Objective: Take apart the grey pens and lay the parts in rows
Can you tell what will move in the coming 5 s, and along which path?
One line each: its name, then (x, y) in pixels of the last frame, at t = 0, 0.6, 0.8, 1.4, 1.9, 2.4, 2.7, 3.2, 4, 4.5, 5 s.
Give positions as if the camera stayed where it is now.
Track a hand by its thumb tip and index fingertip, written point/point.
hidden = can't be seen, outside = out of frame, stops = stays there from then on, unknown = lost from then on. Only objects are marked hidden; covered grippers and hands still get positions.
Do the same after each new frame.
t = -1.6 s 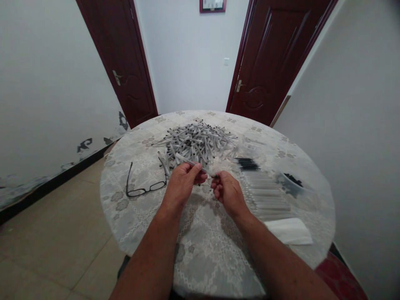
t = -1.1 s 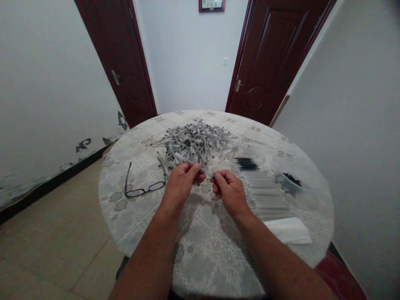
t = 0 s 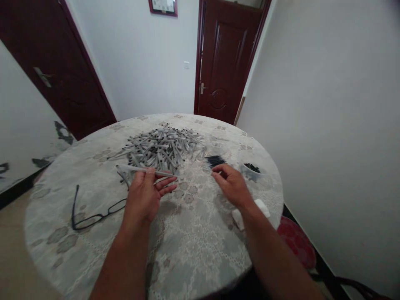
grey pen barrel: (146, 171) (162, 173) (167, 174) (162, 175) (162, 175) (164, 176) (165, 176) (166, 176) (184, 182) (183, 185) (178, 182)
black ink refill: hidden hidden (187, 189) (211, 192) (220, 156) (210, 159) (210, 159) (208, 159) hidden hidden hidden
clear pen cap: hidden hidden hidden hidden hidden hidden hidden hidden hidden (186, 182) (193, 174)
left hand: (157, 168)/(156, 173) (172, 172)/(172, 177) (176, 175)/(175, 177) (170, 172)/(170, 177) (171, 174)/(172, 180) (171, 172)/(172, 180) (173, 174)/(174, 181) (176, 177)/(177, 185) (187, 185)/(185, 199) (188, 186)/(187, 199) (188, 186)/(184, 202)
right hand: (215, 174)/(213, 173) (197, 188)/(195, 184) (190, 195)/(187, 195) (225, 188)/(221, 190) (222, 172)/(217, 166) (208, 160)/(208, 162) (209, 161)/(210, 162) (208, 162)/(206, 159) (188, 183)/(185, 181) (188, 181)/(186, 184) (196, 172)/(195, 173)

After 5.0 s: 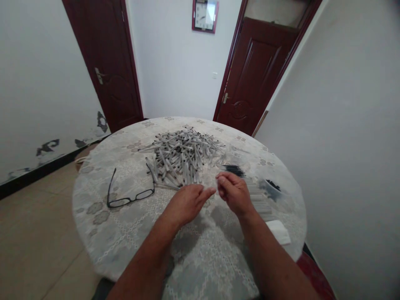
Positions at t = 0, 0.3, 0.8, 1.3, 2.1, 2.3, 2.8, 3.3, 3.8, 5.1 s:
grey pen barrel: (204, 183) (202, 181) (199, 178) (208, 196) (263, 217) (262, 217) (259, 219) stops
clear pen cap: (217, 178) (218, 187) (236, 163) hidden hidden hidden hidden hidden hidden hidden
left hand: (212, 188)/(205, 203) (197, 182)/(202, 189) (203, 184)/(201, 187) (212, 189)/(209, 191) (210, 186)/(207, 189) (210, 185)/(207, 189) (196, 173)/(194, 177) (169, 163)/(165, 163) (169, 164)/(165, 164) (174, 166)/(170, 165)
right hand: (222, 176)/(218, 178) (220, 188)/(219, 192) (238, 165)/(235, 162) (212, 207)/(211, 206) (270, 212)/(265, 211) (269, 215)/(265, 213) (267, 215)/(263, 214) (209, 209)/(202, 203) (196, 198)/(193, 196) (199, 190)/(201, 189)

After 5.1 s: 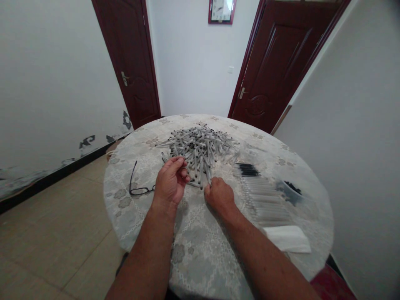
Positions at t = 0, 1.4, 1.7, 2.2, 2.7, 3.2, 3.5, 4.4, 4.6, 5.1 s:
grey pen barrel: (208, 176) (205, 176) (204, 176) (205, 176) (204, 176) (194, 168) (201, 172) stops
clear pen cap: hidden hidden hidden hidden (212, 185) (210, 180) (234, 176) hidden hidden hidden
left hand: (186, 160)/(182, 159) (204, 165)/(205, 171) (203, 165)/(204, 172) (204, 164)/(206, 172) (200, 163)/(202, 170) (196, 160)/(198, 168) (206, 167)/(200, 161) (204, 171)/(208, 169) (212, 173)/(212, 174) (211, 171)/(211, 174)
right hand: (210, 185)/(213, 185) (210, 185)/(207, 187) (211, 185)/(206, 187) (210, 185)/(206, 184) (211, 184)/(207, 185) (214, 186)/(208, 183) (236, 180)/(234, 180) (218, 179)/(215, 178) (221, 177)/(217, 177) (221, 177)/(217, 188)

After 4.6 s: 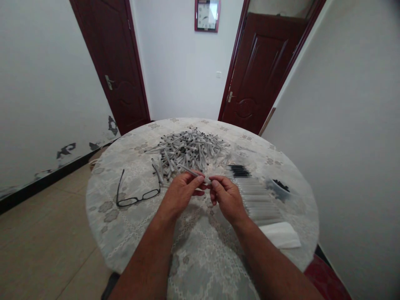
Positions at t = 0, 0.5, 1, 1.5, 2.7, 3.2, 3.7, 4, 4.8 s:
grey pen barrel: (196, 175) (194, 176) (194, 175) (194, 175) (195, 176) (193, 175) (185, 170) (186, 169) (197, 176)
small pen tip: (211, 183) (211, 184) (212, 184) (210, 184) (209, 183) (208, 185) (216, 181) (253, 169) hidden
left hand: (204, 177)/(205, 178) (204, 176)/(203, 178) (204, 175)/(203, 179) (204, 175)/(203, 179) (204, 175)/(203, 178) (199, 172)/(199, 177) (193, 168)/(192, 172) (195, 169)/(193, 173) (206, 176)/(202, 183)
right hand: (214, 180)/(209, 181) (213, 180)/(210, 192) (217, 179)/(211, 192) (213, 181)/(210, 192) (214, 181)/(210, 182) (208, 186)/(211, 185) (216, 183)/(216, 183) (255, 172)/(253, 169) (208, 192)/(208, 193)

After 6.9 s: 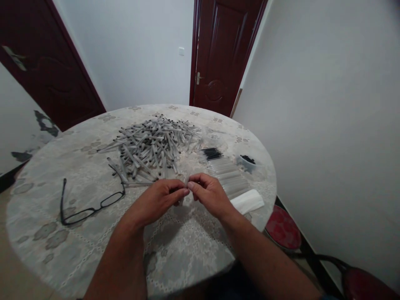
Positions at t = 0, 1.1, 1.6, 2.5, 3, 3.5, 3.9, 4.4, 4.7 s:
grey pen barrel: (186, 185) (233, 182) hidden hidden hidden hidden hidden hidden hidden
grey pen barrel: hidden hidden hidden (181, 177) (168, 171) (165, 173) stops
left hand: (188, 191)/(186, 201) (174, 172)/(173, 178) (147, 163)/(149, 161) (146, 162)/(148, 162) (163, 164)/(165, 170) (166, 166)/(168, 170) stops
right hand: (188, 184)/(188, 183) (233, 179)/(230, 178) (197, 185)/(187, 179) (182, 180)/(179, 179) (179, 178)/(178, 176) (170, 182)/(171, 189) stops

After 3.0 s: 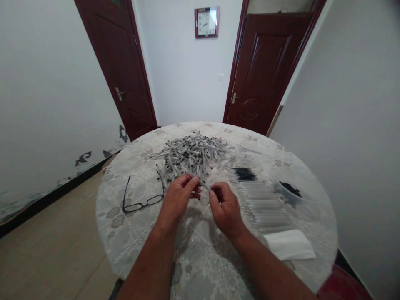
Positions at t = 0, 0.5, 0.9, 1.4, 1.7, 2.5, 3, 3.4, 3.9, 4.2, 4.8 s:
grey pen barrel: (203, 184) (200, 185) (200, 186) (199, 186) (199, 187) (195, 186) (194, 193) (193, 198) (197, 179) (194, 179) (193, 178)
clear pen cap: hidden hidden hidden hidden (206, 194) (215, 197) (240, 163) hidden hidden hidden hidden
left hand: (200, 177)/(201, 183) (202, 179)/(203, 183) (201, 178)/(203, 184) (202, 178)/(203, 185) (202, 178)/(203, 185) (200, 178)/(200, 183) (199, 183)/(202, 183) (204, 188)/(207, 191) (203, 181)/(204, 179) (201, 178)/(204, 181) (201, 178)/(204, 182)
right hand: (212, 193)/(211, 190) (203, 195)/(203, 202) (206, 193)/(204, 200) (204, 194)/(202, 200) (205, 194)/(203, 201) (217, 198)/(215, 197) (241, 163)/(239, 160) (219, 179)/(216, 179) (212, 184)/(212, 188) (221, 179)/(212, 189) (210, 188)/(212, 188)

